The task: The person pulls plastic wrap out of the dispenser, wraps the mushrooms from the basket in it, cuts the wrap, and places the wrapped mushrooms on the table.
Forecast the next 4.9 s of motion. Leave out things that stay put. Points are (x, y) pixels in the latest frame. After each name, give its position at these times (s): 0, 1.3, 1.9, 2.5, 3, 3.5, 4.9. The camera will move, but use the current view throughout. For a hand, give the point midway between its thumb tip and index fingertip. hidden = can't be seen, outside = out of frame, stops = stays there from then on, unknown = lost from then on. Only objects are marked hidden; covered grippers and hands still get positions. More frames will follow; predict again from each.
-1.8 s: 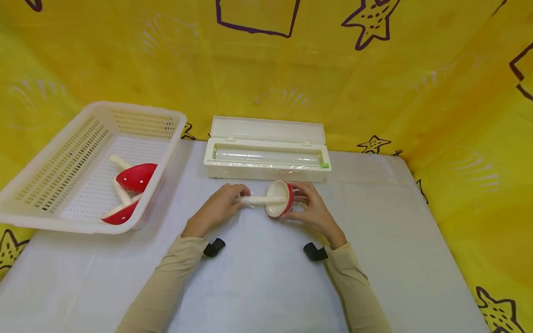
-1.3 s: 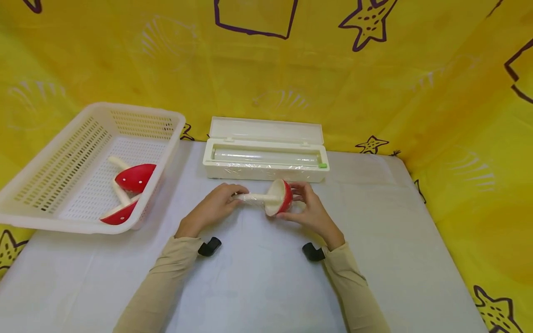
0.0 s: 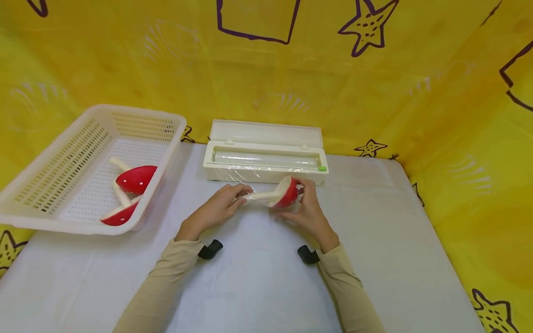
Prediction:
red-capped toy mushroom: (279, 194) (283, 161) (281, 146) (283, 139) (287, 134) (289, 135) (277, 193)
left hand: (245, 199) (246, 159) (242, 149) (243, 141) (244, 137) (243, 139) (242, 195)
right hand: (281, 198) (283, 162) (280, 147) (282, 139) (286, 136) (288, 136) (279, 198)

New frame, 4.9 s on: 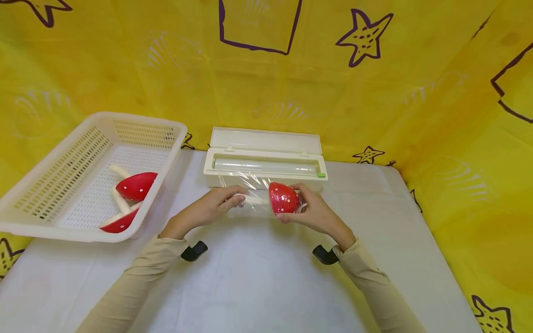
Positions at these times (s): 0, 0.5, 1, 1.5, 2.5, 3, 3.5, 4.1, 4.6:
red-capped toy mushroom: (277, 199) (271, 207) (268, 207) (269, 205) stops
left hand: (242, 200) (240, 212) (240, 217) (242, 208) (284, 178) (306, 177) (318, 173) stops
right hand: (279, 204) (273, 211) (273, 210) (286, 203) (313, 176) stops

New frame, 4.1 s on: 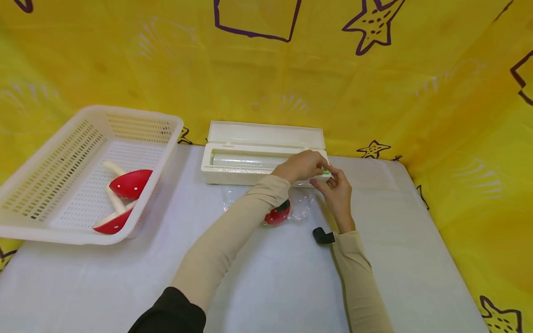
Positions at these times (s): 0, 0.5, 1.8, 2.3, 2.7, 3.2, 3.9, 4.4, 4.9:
green sliding cutter: (326, 172) hidden (275, 169) (246, 167) (228, 166) (216, 167) (207, 166) stops
left hand: (324, 171) (321, 170) (272, 170) (243, 169) (224, 168) (211, 167) (206, 167) (214, 172) (220, 173)
right hand: (318, 174) (318, 175) (319, 175) (319, 175) (319, 175) (319, 175) (317, 177) (317, 183) (313, 189)

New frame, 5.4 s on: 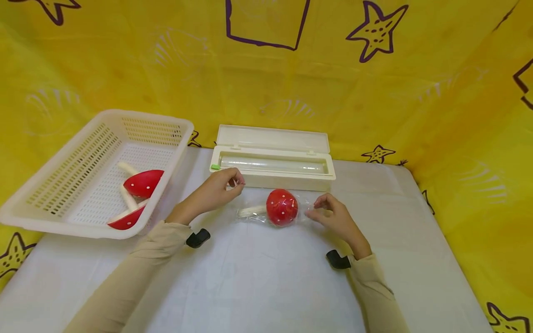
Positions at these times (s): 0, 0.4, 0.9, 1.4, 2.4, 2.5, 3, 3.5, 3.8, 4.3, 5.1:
red-capped toy mushroom: (277, 208) (278, 209) (278, 211) (278, 208) (284, 217) (285, 215) (294, 213) (293, 213) (293, 212) (294, 212) (327, 207)
left hand: (238, 188) (244, 208) (249, 229) (248, 210) (254, 218) (256, 217) (266, 218) (267, 220) (269, 223) (260, 224) (255, 204)
right hand: (309, 211) (301, 220) (299, 224) (305, 211) (297, 208) (297, 208) (293, 212) (296, 212) (293, 213) (296, 212) (330, 207)

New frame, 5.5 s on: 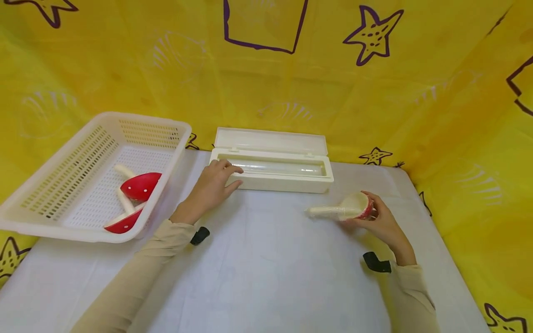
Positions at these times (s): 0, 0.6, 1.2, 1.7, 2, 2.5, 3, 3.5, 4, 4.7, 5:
red-capped toy mushroom: (351, 207) (373, 195) (381, 188) (376, 196) stops
left hand: (238, 179) (228, 171) (227, 171) (226, 171) (226, 170) (228, 169) (228, 167) (226, 163) (225, 161) (224, 168) (225, 166)
right hand: (354, 207) (381, 195) (392, 190) (383, 181) (361, 175) (313, 175) (310, 177) (311, 170) (312, 166) (311, 170) (312, 171)

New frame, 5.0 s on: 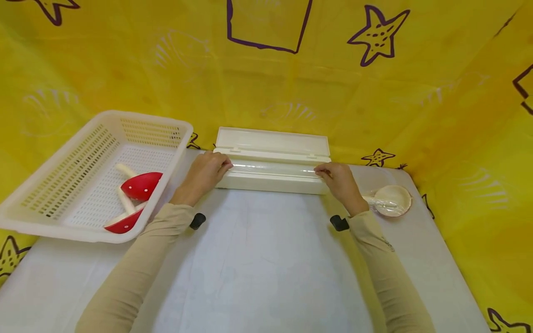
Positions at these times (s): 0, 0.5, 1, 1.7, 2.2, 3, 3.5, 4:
clear plastic wrap sheet: (273, 167) (274, 167) (275, 165) (276, 161) (277, 157) (281, 153) (282, 150) (285, 149)
left hand: (227, 166) (227, 163) (226, 160) (226, 153) (224, 145) (219, 137) (217, 133) (216, 129)
right hand: (314, 172) (315, 171) (318, 169) (325, 162) (331, 154) (344, 146) (350, 144) (357, 142)

